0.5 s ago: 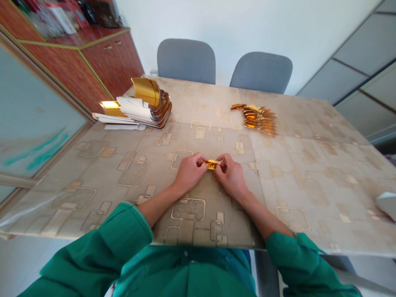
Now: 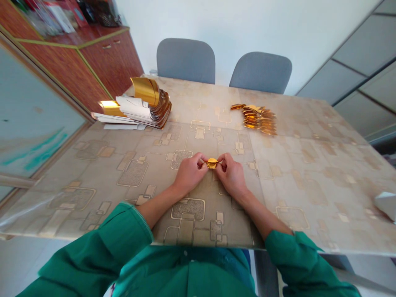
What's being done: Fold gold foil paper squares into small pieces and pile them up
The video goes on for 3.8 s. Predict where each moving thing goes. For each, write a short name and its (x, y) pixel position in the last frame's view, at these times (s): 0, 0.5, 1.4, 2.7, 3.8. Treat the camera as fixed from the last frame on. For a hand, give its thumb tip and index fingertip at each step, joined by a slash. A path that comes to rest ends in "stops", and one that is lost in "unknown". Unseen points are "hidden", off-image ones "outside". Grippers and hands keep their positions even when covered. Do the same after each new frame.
small folded gold foil piece: (212, 163) (213, 163) (251, 138) (257, 129) (253, 127)
right hand: (219, 165)/(217, 163) (223, 162)/(221, 160) (258, 138)/(258, 137) (261, 130)/(259, 130) (252, 133)/(252, 133)

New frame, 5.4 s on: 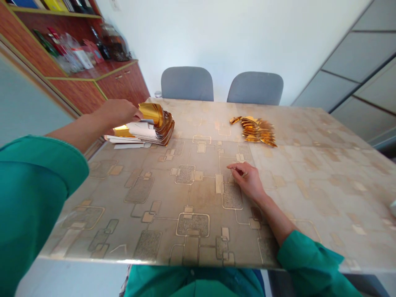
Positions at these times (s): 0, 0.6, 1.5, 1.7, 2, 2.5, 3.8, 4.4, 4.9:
gold foil paper square with white back: (150, 113) (159, 116) (215, 182) (214, 182) (214, 184) (217, 189) (215, 186) (210, 178) (213, 176)
left hand: (146, 113)/(133, 115) (162, 134)/(166, 124) (213, 200)/(214, 200) (214, 200)/(213, 199) (219, 207)/(213, 203) (215, 207)/(213, 201) (201, 189)/(208, 190) (217, 203)/(226, 197) (218, 208)/(221, 185)
right hand: (233, 170)/(227, 169) (233, 170)/(226, 169) (227, 173)/(221, 167) (225, 174)/(219, 173) (223, 177)/(219, 166) (225, 171)/(225, 173) (223, 183)/(224, 186) (220, 176)/(220, 179) (224, 177)/(220, 171)

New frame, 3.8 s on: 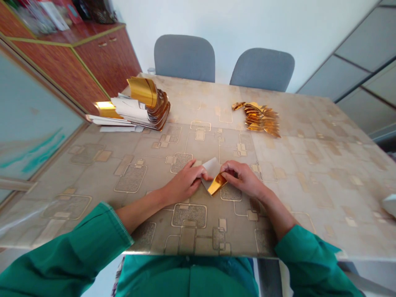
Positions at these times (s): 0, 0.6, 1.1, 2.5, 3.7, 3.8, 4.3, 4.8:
gold foil paper square with white back: (214, 177) (209, 168) (212, 165) (211, 168) stops
left hand: (198, 179)/(206, 181) (215, 195)/(226, 189) (215, 199)/(219, 176) (214, 200)/(218, 182) (200, 187)/(205, 184) (202, 185)/(205, 183) (205, 177)/(205, 178) (205, 179)/(204, 178)
right hand: (223, 173)/(223, 177) (219, 166)/(219, 169) (223, 167)/(219, 160) (222, 168)/(219, 166) (226, 174)/(223, 172) (228, 174)/(224, 172) (216, 181)/(218, 176) (220, 177)/(219, 180)

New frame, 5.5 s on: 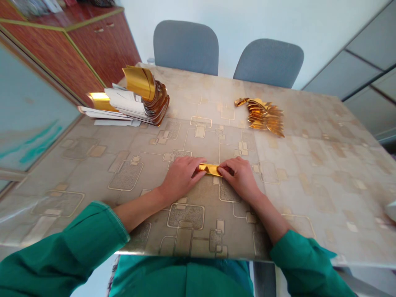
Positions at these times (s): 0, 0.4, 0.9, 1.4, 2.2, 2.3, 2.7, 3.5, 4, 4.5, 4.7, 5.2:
left hand: (204, 171)/(205, 163) (204, 173)/(206, 163) (211, 197)/(214, 173) (211, 197)/(214, 174) (210, 197)/(215, 174) (209, 196)/(215, 174) (203, 196)/(211, 174) (196, 191)/(204, 173) (203, 188)/(208, 174) (197, 186)/(204, 175) stops
right hand: (218, 168)/(219, 172) (219, 168)/(221, 172) (219, 167)/(222, 171) (220, 166)/(222, 170) (219, 170)/(218, 172) (217, 170)/(217, 172) (219, 171)/(218, 171) (215, 173)/(221, 171) (219, 174)/(218, 169) (222, 173)/(222, 164) (222, 173)/(218, 170) (227, 173)/(223, 165)

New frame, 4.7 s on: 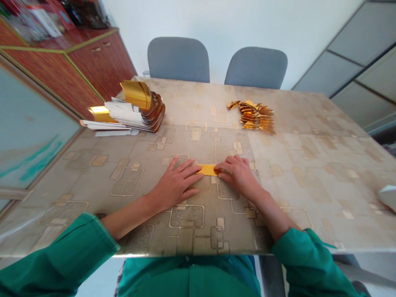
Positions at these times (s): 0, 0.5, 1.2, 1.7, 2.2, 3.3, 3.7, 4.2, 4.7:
left hand: (198, 189)/(203, 177) (197, 187)/(202, 176) (191, 183)/(199, 175) (190, 185)/(199, 176) (201, 178)/(198, 175) (204, 179)/(202, 177) (203, 176)/(200, 176) stops
right hand: (220, 173)/(216, 170) (224, 173)/(220, 165) (217, 175)/(216, 174) (212, 177)/(210, 174) (212, 174)/(213, 173) (213, 177)/(213, 177) (211, 176)/(215, 179) stops

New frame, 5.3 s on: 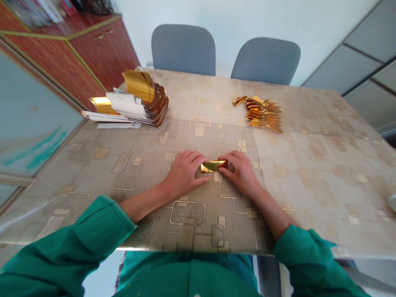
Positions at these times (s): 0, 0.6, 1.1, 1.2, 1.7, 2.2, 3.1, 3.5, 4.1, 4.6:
gold foil paper square with white back: (213, 166) (214, 172) (211, 170) (210, 171) (209, 171) (210, 170) (211, 174) stops
left hand: (211, 176)/(209, 163) (212, 182)/(207, 178) (202, 174)/(207, 155) (201, 175)/(208, 158) (195, 170)/(202, 173) (197, 172)/(202, 173) (199, 173)/(202, 175) (200, 174)/(202, 175) (197, 172)/(202, 172) (209, 204)/(212, 184)
right hand: (221, 167)/(219, 161) (221, 168)/(221, 171) (218, 174)/(220, 174) (218, 177)/(217, 175) (222, 174)/(215, 178) (222, 178)/(215, 179) (221, 178)/(215, 178) (221, 183)/(215, 178) (218, 186)/(211, 181) (219, 186)/(212, 180)

